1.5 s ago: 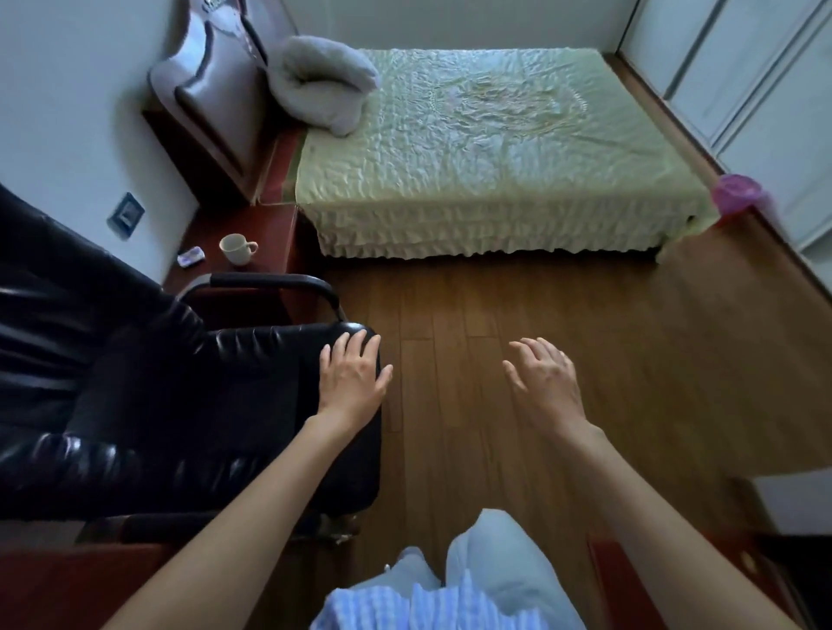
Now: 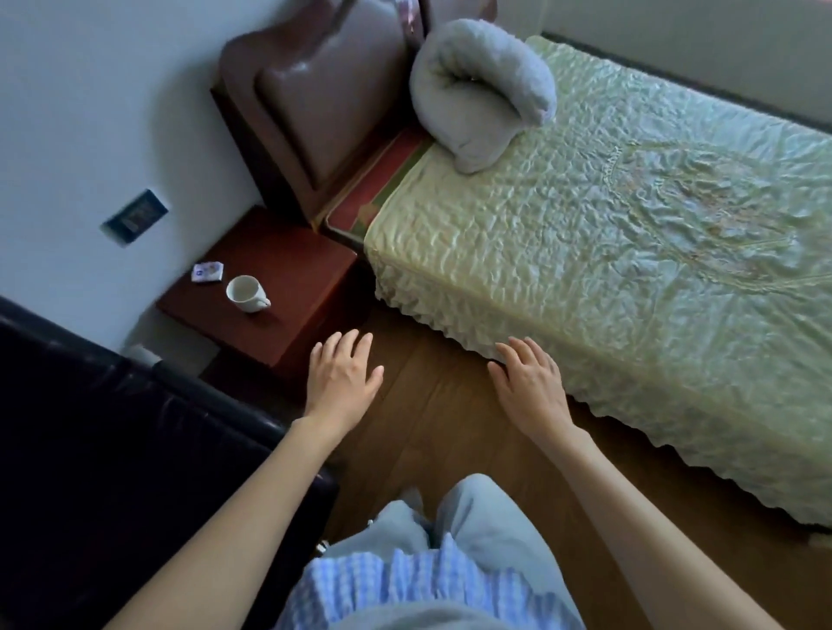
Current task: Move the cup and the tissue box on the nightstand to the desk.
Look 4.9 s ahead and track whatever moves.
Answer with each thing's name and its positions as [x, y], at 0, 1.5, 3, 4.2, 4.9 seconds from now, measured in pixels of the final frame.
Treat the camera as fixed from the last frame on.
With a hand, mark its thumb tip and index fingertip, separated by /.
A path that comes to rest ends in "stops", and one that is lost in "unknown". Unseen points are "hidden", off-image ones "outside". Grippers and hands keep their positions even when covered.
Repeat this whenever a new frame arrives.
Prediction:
white ceramic mug: [246, 294] [246, 294] [246, 294] [241, 287] [410, 419]
small purple tissue pack: [207, 271] [207, 271] [207, 274] [214, 240] [327, 335]
left hand: [379, 368]/[365, 334] [240, 283]/[215, 292] [267, 296]/[249, 314] [247, 291]/[253, 299] [421, 427]/[421, 446]
right hand: [494, 363]/[501, 343] [266, 209]/[259, 205] [215, 277]/[199, 269] [218, 239]/[208, 238] [326, 336]/[313, 343]

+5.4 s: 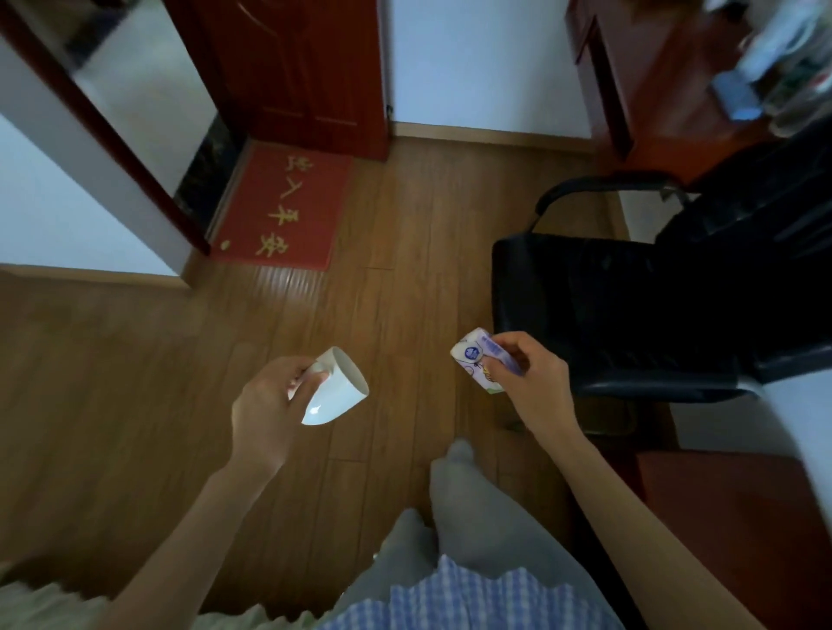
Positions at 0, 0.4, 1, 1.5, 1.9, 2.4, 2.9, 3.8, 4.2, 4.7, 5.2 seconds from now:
white ceramic mug: [333, 387] [344, 296] [397, 99] [448, 19] [505, 3] outside outside outside outside outside outside
small purple tissue pack: [485, 360] [475, 266] [503, 110] [522, 32] [568, 27] outside outside [722, 8] [725, 21] [730, 15] [730, 16]
left hand: [319, 373]/[314, 365] [335, 282]/[328, 276] [395, 85]/[394, 86] outside/[452, 8] outside outside outside outside outside outside outside
right hand: [485, 361]/[489, 344] [476, 264]/[479, 251] [503, 110]/[508, 97] [525, 32]/[531, 21] [569, 32]/[576, 24] [642, 3]/outside outside [728, 5]/[728, 9] [732, 17]/[732, 24] [722, 23]/[734, 28] [673, 45]/[680, 67]

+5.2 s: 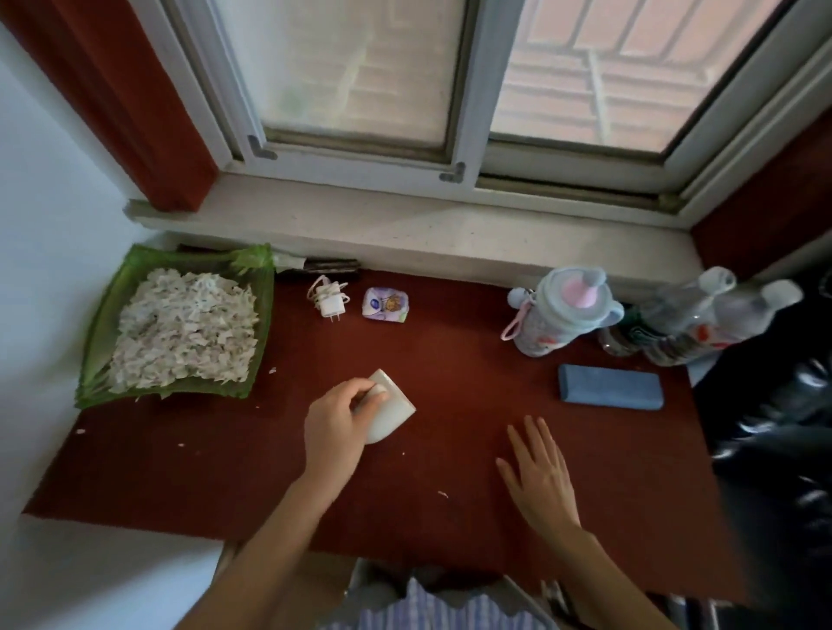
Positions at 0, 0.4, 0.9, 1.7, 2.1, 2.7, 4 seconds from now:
white ceramic mug: [386, 407] [444, 387] [484, 354] [467, 369] [467, 374] [475, 321] [476, 310]
left hand: [382, 392]/[376, 391] [440, 370]/[435, 373] [475, 349]/[465, 352] [472, 407]/[466, 404] [476, 418]/[471, 413] [487, 358]/[483, 353] [483, 346]/[478, 341]
right hand: [502, 456]/[513, 434] [520, 476]/[539, 438] stops

